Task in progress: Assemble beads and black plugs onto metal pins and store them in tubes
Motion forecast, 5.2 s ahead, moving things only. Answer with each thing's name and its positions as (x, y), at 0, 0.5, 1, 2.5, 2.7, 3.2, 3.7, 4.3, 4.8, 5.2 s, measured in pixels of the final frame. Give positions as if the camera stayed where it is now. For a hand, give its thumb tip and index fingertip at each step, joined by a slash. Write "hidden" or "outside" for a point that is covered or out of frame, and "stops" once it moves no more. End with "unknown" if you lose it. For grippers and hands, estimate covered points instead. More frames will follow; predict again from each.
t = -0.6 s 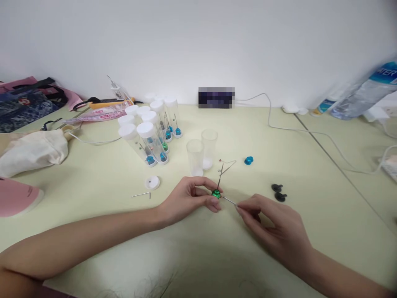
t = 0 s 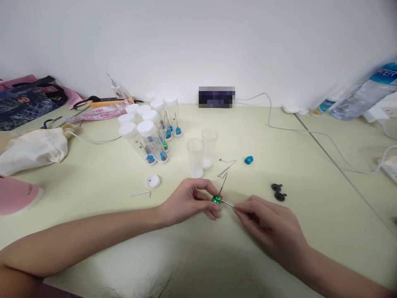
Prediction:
green bead with bent metal pin: (217, 199) (216, 203) (216, 207) (213, 200) (213, 198) (215, 202) (215, 206) (212, 196) stops
silver hex key: (228, 204) (227, 210) (228, 213) (228, 208) (226, 206) (227, 209) (227, 212) (231, 203) (229, 205) (226, 203)
left hand: (224, 208)/(221, 202) (222, 213)/(221, 206) (226, 217)/(227, 214) (224, 206)/(222, 209) (224, 205)/(222, 208) (224, 210)/(223, 212) (224, 213)/(226, 213) (223, 202)/(222, 204) stops
right hand: (242, 212)/(237, 216) (242, 218)/(236, 223) (234, 215)/(236, 228) (250, 220)/(236, 214) (250, 223)/(234, 213) (250, 219)/(236, 214) (239, 216)/(231, 220) (239, 214)/(228, 203) (245, 210)/(230, 202) (252, 216)/(232, 205)

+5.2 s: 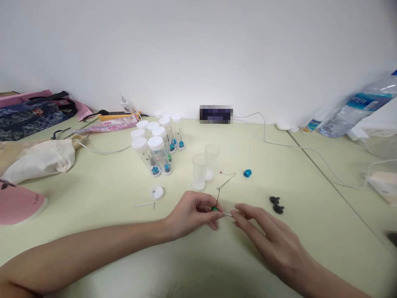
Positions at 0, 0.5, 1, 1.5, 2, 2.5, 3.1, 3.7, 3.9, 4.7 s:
green bead with bent metal pin: (215, 209) (217, 211) (212, 201) (215, 204) (214, 203) (215, 207) (218, 212) (216, 208) (216, 210) (218, 213)
silver hex key: (228, 214) (229, 218) (225, 206) (228, 211) (227, 208) (229, 216) (229, 216) (228, 214) (230, 217) (228, 218)
left hand: (226, 216)/(225, 218) (227, 220)/(226, 218) (224, 206)/(221, 208) (226, 213)/(223, 212) (225, 209)/(223, 210) (227, 214)/(224, 215) (229, 226)/(227, 217) (228, 217)/(224, 214) (229, 219)/(225, 217) (230, 225)/(227, 220)
right hand: (252, 227)/(234, 216) (239, 220)/(232, 229) (246, 223)/(233, 212) (250, 225)/(231, 216) (231, 205)/(233, 221) (241, 218)/(225, 213) (240, 220)/(236, 231) (242, 219)/(230, 216) (240, 217)/(230, 215) (236, 216)/(237, 234)

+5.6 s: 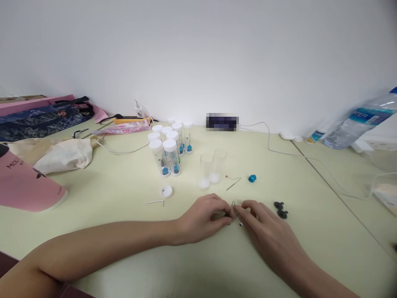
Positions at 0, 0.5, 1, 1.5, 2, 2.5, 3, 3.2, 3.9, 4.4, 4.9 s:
green bead with bent metal pin: (227, 214) (221, 208) stops
silver hex key: (239, 221) (246, 217) (254, 212) (261, 208) (261, 208) hidden hidden hidden hidden hidden hidden
clear open plastic tube: (205, 171) (205, 171) (205, 171) (205, 171) (205, 171) (205, 171) (205, 171) (205, 171) (205, 171) (203, 171) (198, 175)
left hand: (231, 219)/(237, 221) (224, 211)/(232, 206) (198, 197)/(198, 194) (198, 182)/(193, 159) (201, 180)/(198, 159) (160, 190)/(163, 189) (171, 199)/(166, 191) (168, 200)/(165, 192) (204, 190)/(198, 171) (203, 191)/(199, 182) (202, 199)/(193, 186)
right hand: (252, 218)/(237, 209) (255, 220)/(241, 217) (247, 221)/(235, 216) (242, 222)/(230, 219) (242, 222)/(229, 217) (240, 223)/(226, 216) (240, 223)/(225, 216) (239, 222)/(226, 215) (227, 211)/(225, 191) (236, 212)/(232, 201) (239, 212)/(233, 204)

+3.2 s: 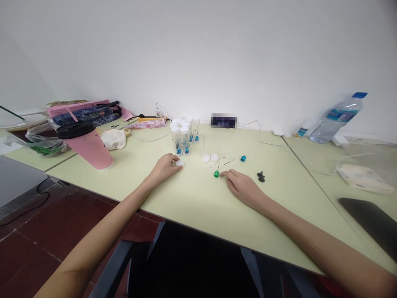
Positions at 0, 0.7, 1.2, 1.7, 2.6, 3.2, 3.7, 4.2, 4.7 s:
silver hex key: hidden hidden hidden hidden hidden hidden hidden (174, 170) (184, 176)
left hand: (182, 166)/(180, 163) (207, 161)/(203, 150) (206, 164)/(203, 159) (205, 168)/(199, 161) (206, 147)/(202, 149) (205, 148)/(205, 149) (204, 155)/(197, 147) (171, 166)/(173, 168) (179, 174)/(181, 178)
right hand: (229, 179)/(221, 177) (223, 174)/(222, 165) (229, 175)/(227, 170) (231, 175)/(227, 172) (231, 175)/(226, 172) (240, 168)/(234, 165) (247, 165)/(241, 166) (249, 163)/(243, 163) (244, 173)/(246, 178)

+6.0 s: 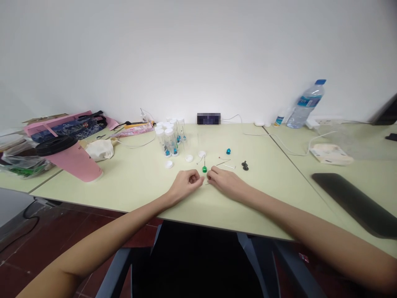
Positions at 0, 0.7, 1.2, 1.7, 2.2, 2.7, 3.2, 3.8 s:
silver hex key: (205, 181) (223, 172) (223, 172) (223, 172) hidden hidden hidden hidden
black plug: (244, 164) (244, 164) (244, 164) (240, 162) (218, 166) (214, 160) (209, 165) (208, 167)
left hand: (203, 176)/(198, 183) (212, 169)/(210, 167) (202, 159)/(204, 159) (201, 159)/(203, 160) (206, 166)/(208, 162) (206, 166)/(207, 161) (206, 167)/(208, 162) (206, 165)/(207, 167)
right hand: (209, 180)/(211, 182) (241, 150)/(240, 152) (242, 156)/(245, 159) (240, 157)/(240, 157) (218, 162)/(216, 167) (216, 162)/(213, 156) (213, 168)/(209, 165) (214, 169)/(207, 169)

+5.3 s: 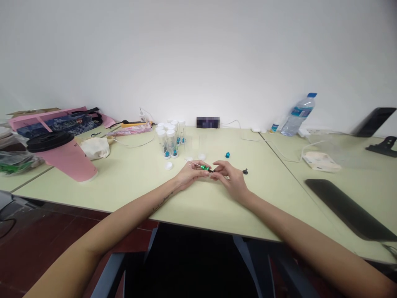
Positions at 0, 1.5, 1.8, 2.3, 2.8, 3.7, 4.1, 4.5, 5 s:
green bead with bent metal pin: (203, 167) (200, 164) stops
black plug: (211, 171) (208, 168) (206, 166) stops
left hand: (209, 173)/(209, 168) (206, 168)/(206, 164) (205, 166)/(205, 163) stops
right hand: (213, 173)/(213, 167) (217, 164)/(206, 170) stops

